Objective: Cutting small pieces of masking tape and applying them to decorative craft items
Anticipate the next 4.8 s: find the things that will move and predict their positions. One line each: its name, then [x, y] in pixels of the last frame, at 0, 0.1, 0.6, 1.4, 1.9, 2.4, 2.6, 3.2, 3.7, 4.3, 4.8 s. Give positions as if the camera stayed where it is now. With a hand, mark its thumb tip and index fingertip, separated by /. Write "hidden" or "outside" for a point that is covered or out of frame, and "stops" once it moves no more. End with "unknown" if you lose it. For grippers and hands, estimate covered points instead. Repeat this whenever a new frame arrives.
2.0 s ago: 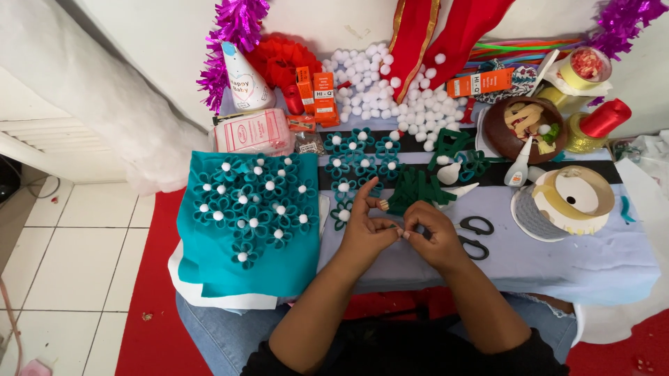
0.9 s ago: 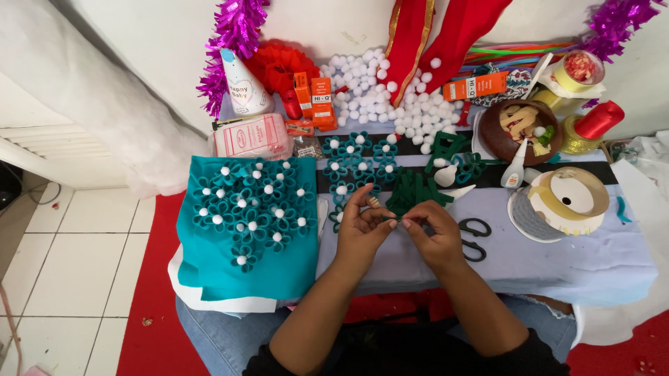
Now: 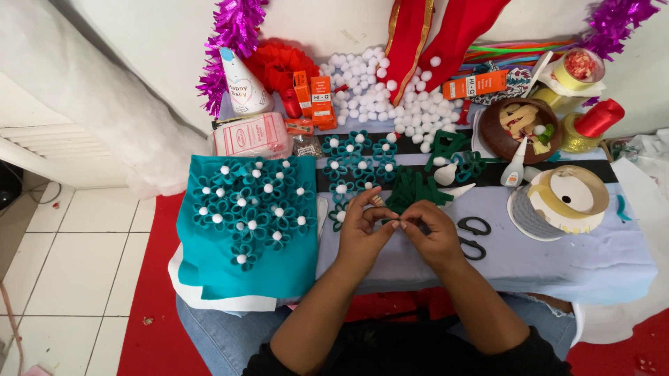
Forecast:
dark green felt strip: [399, 222] [399, 222] [398, 222] [401, 226] [410, 242] [407, 224] [406, 226] [401, 217] [390, 231] stops
left hand: [401, 224]/[382, 187] [400, 224]/[381, 189] [397, 223]/[387, 192] [405, 229]/[384, 190] [415, 250]/[387, 191] [401, 224]/[387, 194] [407, 230]/[392, 197] [393, 219]/[376, 191] [379, 214]/[370, 190] [368, 211]/[362, 190] [395, 222]/[386, 198]
right hand: [401, 223]/[400, 222] [401, 222]/[399, 222] [404, 221]/[396, 226] [407, 230]/[407, 232] [411, 248]/[405, 229] [408, 229]/[415, 218] [403, 233]/[411, 223] [409, 222]/[413, 215] [399, 228]/[390, 229] [403, 211]/[403, 206] [402, 216]/[403, 220]

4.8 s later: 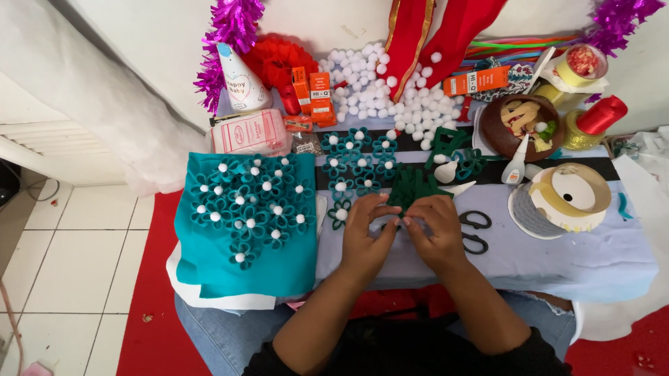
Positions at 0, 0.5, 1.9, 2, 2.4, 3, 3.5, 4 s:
left hand: [396, 220]/[387, 195] [399, 217]/[381, 190] [397, 218]/[378, 188] [397, 218]/[378, 190] [395, 217]/[379, 190] [401, 222]/[383, 190] [408, 233]/[393, 189] [407, 234]/[393, 189]

